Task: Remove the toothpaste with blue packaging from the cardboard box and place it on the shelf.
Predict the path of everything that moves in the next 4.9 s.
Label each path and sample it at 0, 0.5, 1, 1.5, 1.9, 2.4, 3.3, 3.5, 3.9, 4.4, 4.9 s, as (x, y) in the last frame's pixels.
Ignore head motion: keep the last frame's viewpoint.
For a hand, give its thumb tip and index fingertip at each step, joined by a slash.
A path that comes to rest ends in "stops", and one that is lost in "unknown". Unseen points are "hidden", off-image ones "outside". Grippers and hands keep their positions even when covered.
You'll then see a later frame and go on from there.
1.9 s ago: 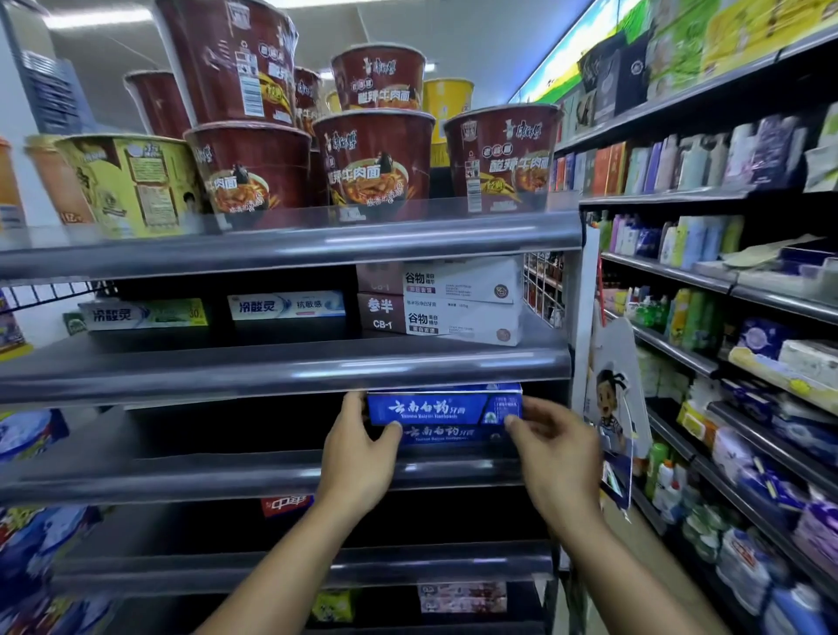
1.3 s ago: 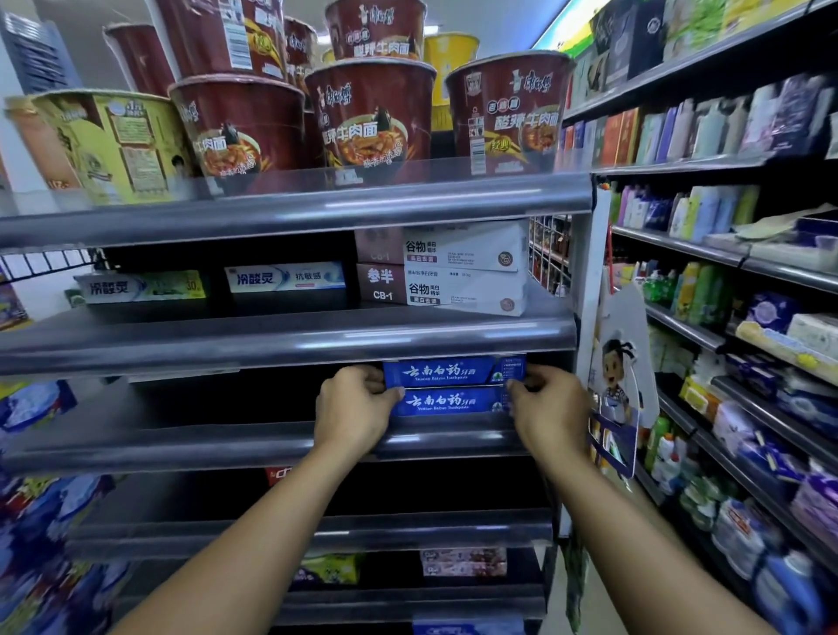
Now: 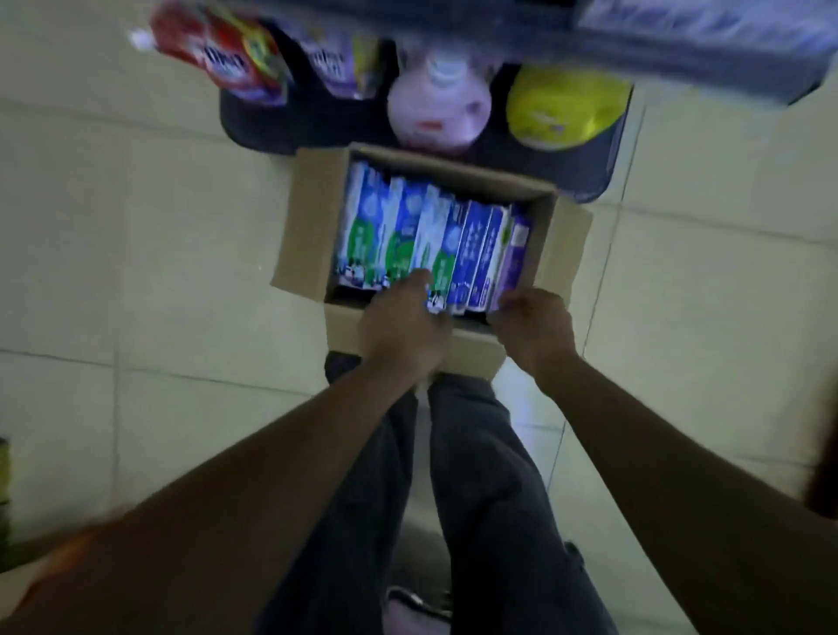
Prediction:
blue Yunnan Baiyao toothpaste box: (487, 258) (487, 258) (485, 251) (509, 261) (558, 252) hidden hidden hidden hidden hidden hidden
blue Yunnan Baiyao toothpaste box: (467, 255) (467, 255) (469, 257) (481, 265) (466, 222) hidden hidden hidden hidden hidden hidden
left hand: (444, 308)/(433, 273) (480, 232)/(466, 205) (452, 255)/(469, 222) (467, 256)/(494, 230) (435, 214)/(436, 198) unknown
right hand: (492, 318)/(490, 311) (486, 325)/(483, 322) (463, 283)/(472, 278) (507, 289)/(513, 284) (595, 281)/(585, 264) unknown

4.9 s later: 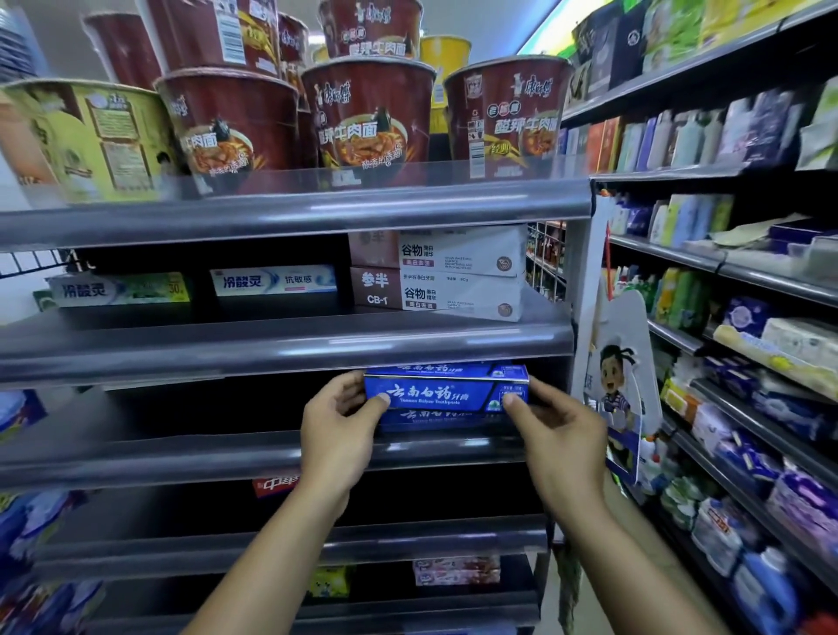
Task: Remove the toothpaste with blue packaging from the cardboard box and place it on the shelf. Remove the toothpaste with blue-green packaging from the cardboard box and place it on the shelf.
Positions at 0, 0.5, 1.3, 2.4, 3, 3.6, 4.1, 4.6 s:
left hand: (385, 397)/(378, 378) (398, 403)/(384, 377) (341, 498)/(336, 466) outside outside outside outside outside
right hand: (506, 401)/(517, 377) (502, 385)/(510, 364) (475, 478)/(487, 443) outside outside outside outside outside/(309, 622)

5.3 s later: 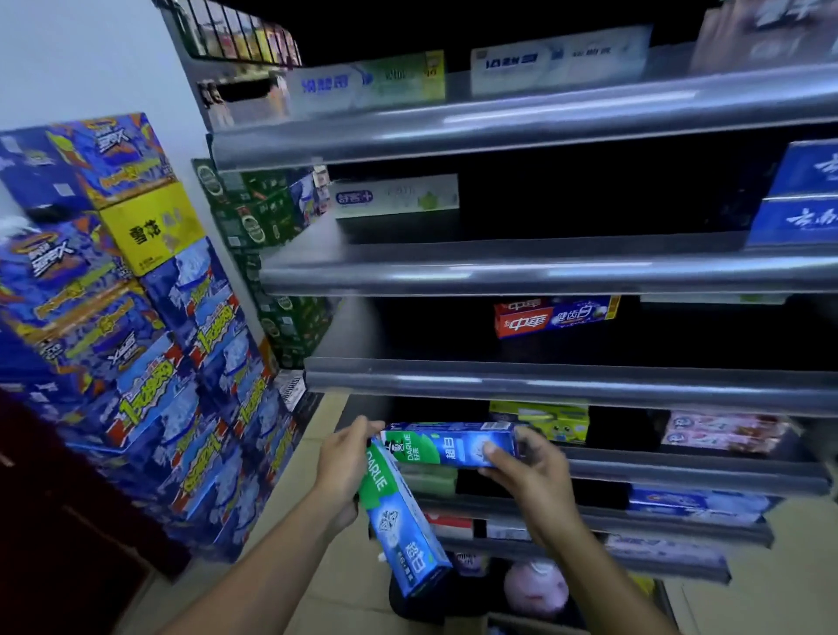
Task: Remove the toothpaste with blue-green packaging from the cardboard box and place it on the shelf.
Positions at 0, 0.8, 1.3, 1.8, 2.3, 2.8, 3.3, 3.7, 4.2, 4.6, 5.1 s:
blue-green Darlie toothpaste box: (448, 445) (400, 422) stops
blue-green Darlie toothpaste box: (399, 517) (376, 477) (381, 456) (403, 410) (406, 411) (401, 402) stops
left hand: (368, 428)/(388, 429) (340, 414)/(347, 418) (320, 416)/(325, 420) (341, 405)/(339, 404) (355, 422)/(344, 409) (349, 417)/(338, 407) outside/(464, 632) outside outside outside outside
right hand: (486, 448)/(495, 435) (440, 430)/(452, 405) (434, 435)/(440, 437) (435, 421)/(450, 401) (443, 430)/(457, 414) (449, 423)/(455, 427) outside outside outside outside outside

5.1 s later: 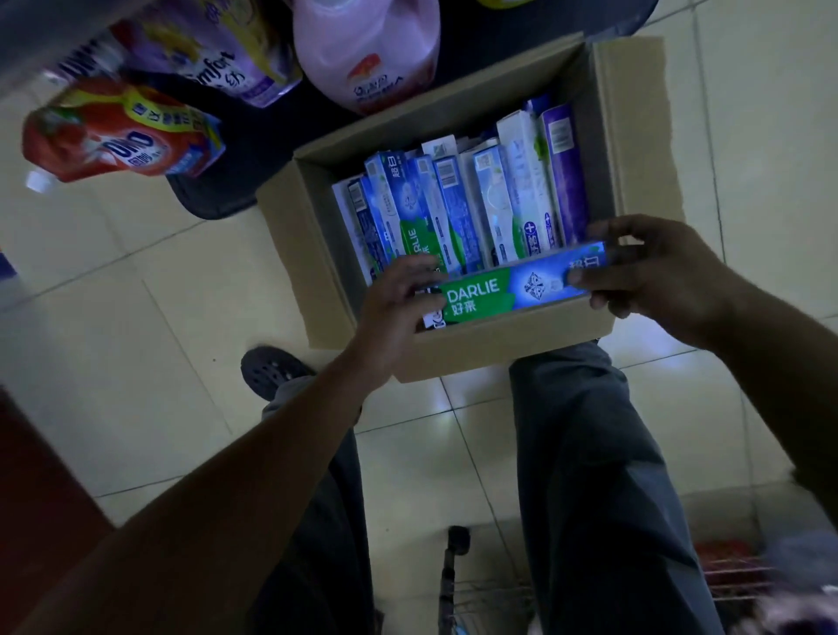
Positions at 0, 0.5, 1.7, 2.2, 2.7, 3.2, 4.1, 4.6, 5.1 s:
blue-green Darlie toothpaste box: (517, 288) (556, 243) hidden hidden hidden hidden hidden hidden hidden
left hand: (444, 300)/(441, 270) (445, 279)/(404, 250) unknown
right hand: (576, 281)/(585, 247) (610, 261)/(632, 236) unknown

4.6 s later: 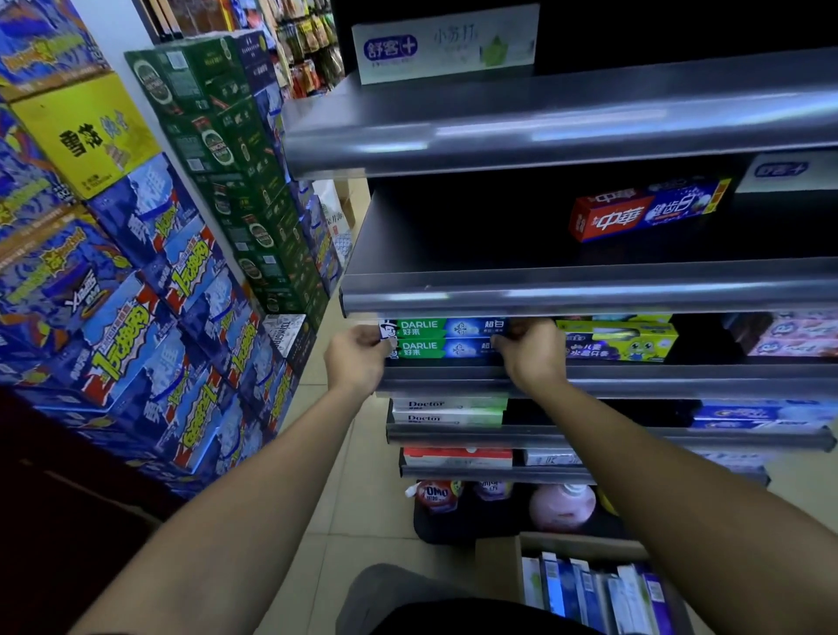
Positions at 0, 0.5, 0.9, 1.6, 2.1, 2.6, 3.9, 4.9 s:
blue-green Darlie toothpaste box: hidden (559, 602) (559, 602) (550, 594) outside (679, 633) (595, 433) (448, 356)
blue-green Darlie toothpaste box: hidden (573, 606) (573, 606) (573, 606) (573, 606) (568, 601) (502, 471) (403, 446)
left hand: (395, 341)/(381, 336) (405, 393)/(404, 384) (535, 586)/(528, 573) outside/(542, 618) outside outside (445, 427)/(456, 411) (371, 365)/(381, 372)
right hand: (496, 337)/(506, 350) (556, 391)/(557, 379) (654, 606)/(652, 596) outside (636, 617)/(635, 590) outside (680, 443)/(677, 404) (495, 364)/(516, 334)

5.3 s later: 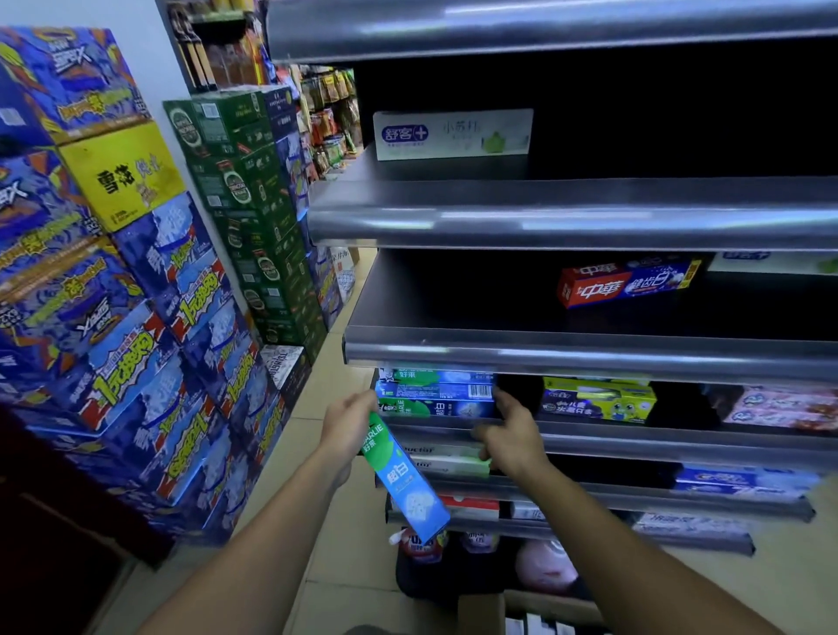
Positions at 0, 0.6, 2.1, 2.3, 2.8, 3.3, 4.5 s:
blue-green Darlie toothpaste box: (403, 478) (425, 427) (434, 377) (434, 377) hidden hidden hidden
left hand: (374, 406)/(379, 412) (361, 396)/(370, 394) (399, 440)/(391, 426) (466, 545)/(470, 525) outside outside outside
right hand: (474, 428)/(495, 386) (473, 441)/(488, 423) (537, 443)/(536, 433) (617, 539)/(612, 532) outside outside outside

